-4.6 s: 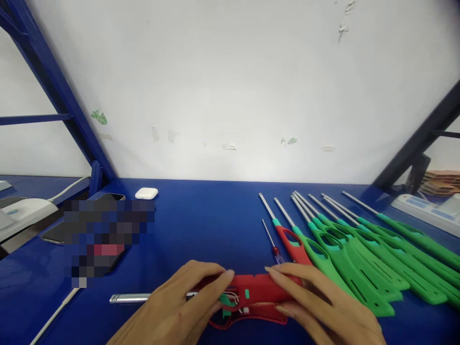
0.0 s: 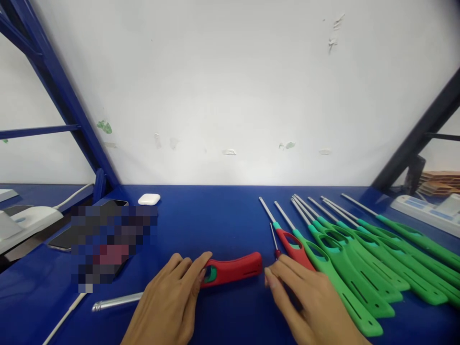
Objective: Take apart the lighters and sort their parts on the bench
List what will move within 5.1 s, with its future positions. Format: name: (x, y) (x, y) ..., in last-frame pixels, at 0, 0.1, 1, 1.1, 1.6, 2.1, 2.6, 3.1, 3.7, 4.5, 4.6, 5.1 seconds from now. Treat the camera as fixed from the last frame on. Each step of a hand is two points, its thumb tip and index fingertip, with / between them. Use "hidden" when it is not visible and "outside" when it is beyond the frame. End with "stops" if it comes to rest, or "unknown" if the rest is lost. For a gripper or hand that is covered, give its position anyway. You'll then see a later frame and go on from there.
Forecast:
red utility lighter: (205, 276) (205, 275) (212, 291) stops
small purple and red screwdriver: (277, 250) (277, 250) (277, 250) (277, 250) (277, 250) (277, 257) (296, 224) (299, 269) (298, 263) (293, 265) (293, 267) (283, 255)
left hand: (198, 273)/(211, 254) (201, 273)/(212, 254) (215, 287)/(219, 266) (216, 287)/(219, 266) (215, 286)/(219, 266) (215, 285)/(218, 267) (214, 286)/(218, 266) (214, 285)/(218, 266) (214, 285)/(218, 267) (215, 286)/(220, 266) (215, 285)/(220, 265) (220, 294)/(220, 267)
right hand: (270, 276)/(264, 289) (272, 274)/(263, 282) (265, 275)/(265, 291) (265, 275)/(265, 290) (267, 277)/(266, 292) (274, 260)/(271, 254) (313, 232)/(300, 226) (304, 233)/(297, 264) (313, 233)/(300, 259) (316, 247)/(297, 264) (314, 264)/(294, 268) (268, 243)/(263, 240)

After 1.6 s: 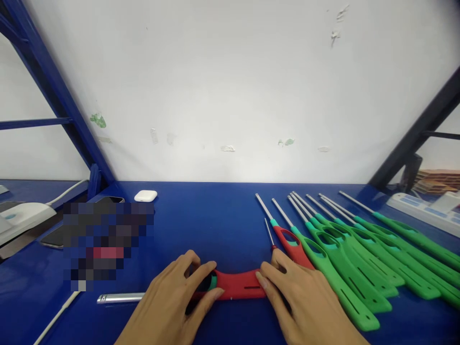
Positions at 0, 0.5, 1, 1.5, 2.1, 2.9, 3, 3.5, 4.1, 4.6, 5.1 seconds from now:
small purple and red screwdriver: (273, 245) (276, 254) (297, 221) (302, 268) (300, 262) (296, 265) (296, 267) (285, 254) (287, 250) (284, 251) (281, 254)
left hand: (213, 283)/(217, 263) (213, 282)/(216, 264) (212, 283)/(216, 263) (211, 282)/(216, 263) (212, 282)/(216, 264) (213, 283)/(217, 263) (213, 282)/(217, 262) (217, 291)/(218, 264) stops
right hand: (265, 274)/(264, 289) (272, 257)/(269, 251) (313, 229)/(299, 223) (304, 231)/(296, 261) (313, 230)/(299, 256) (317, 245)/(296, 261) (314, 262)/(293, 266) (267, 241)/(261, 237) (263, 244)/(256, 220) (269, 247)/(260, 234) (281, 246)/(256, 230)

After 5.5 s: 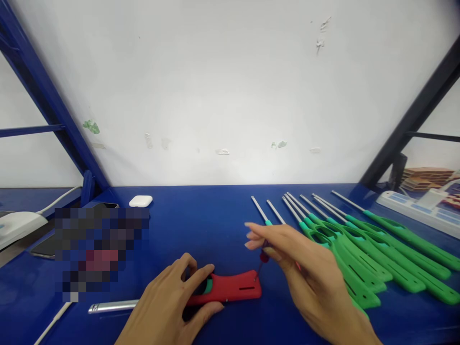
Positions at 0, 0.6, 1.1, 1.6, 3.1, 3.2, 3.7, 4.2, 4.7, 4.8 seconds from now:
right hand: (272, 248)/(246, 227) (271, 254)/(245, 242) (267, 251)/(247, 241) (264, 252)/(248, 236) (259, 258)/(250, 242) (269, 252)/(248, 227) (267, 253)/(246, 241) (262, 258)/(243, 232) (267, 261)/(238, 242) (261, 257)/(242, 238)

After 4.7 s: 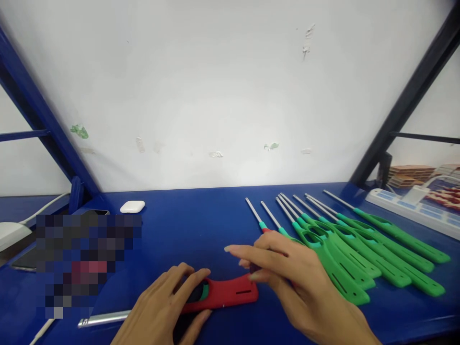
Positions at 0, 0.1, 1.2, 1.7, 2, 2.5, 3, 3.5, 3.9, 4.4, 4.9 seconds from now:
red utility lighter: (201, 298) (205, 297) (255, 249) (212, 209) stops
small purple and red screwdriver: (254, 267) (257, 263) hidden hidden hidden hidden (379, 230) (289, 259) (295, 255) (280, 267) (277, 267)
red utility lighter: (277, 247) (277, 247) (277, 247) (227, 197) (228, 193) stops
green utility lighter: hidden hidden (300, 252) (300, 252) (300, 252) (296, 253) (251, 285) (225, 274) (222, 273) (225, 278) (228, 278)
left hand: (202, 305)/(207, 271) (205, 302)/(213, 274) (306, 292)/(296, 248) (246, 209)/(241, 198) (246, 202)/(241, 191) (292, 254)/(290, 239) (229, 285)/(234, 279) (202, 290)/(208, 273) (199, 287)/(207, 288) (197, 284)/(208, 270) (192, 277)/(203, 273)

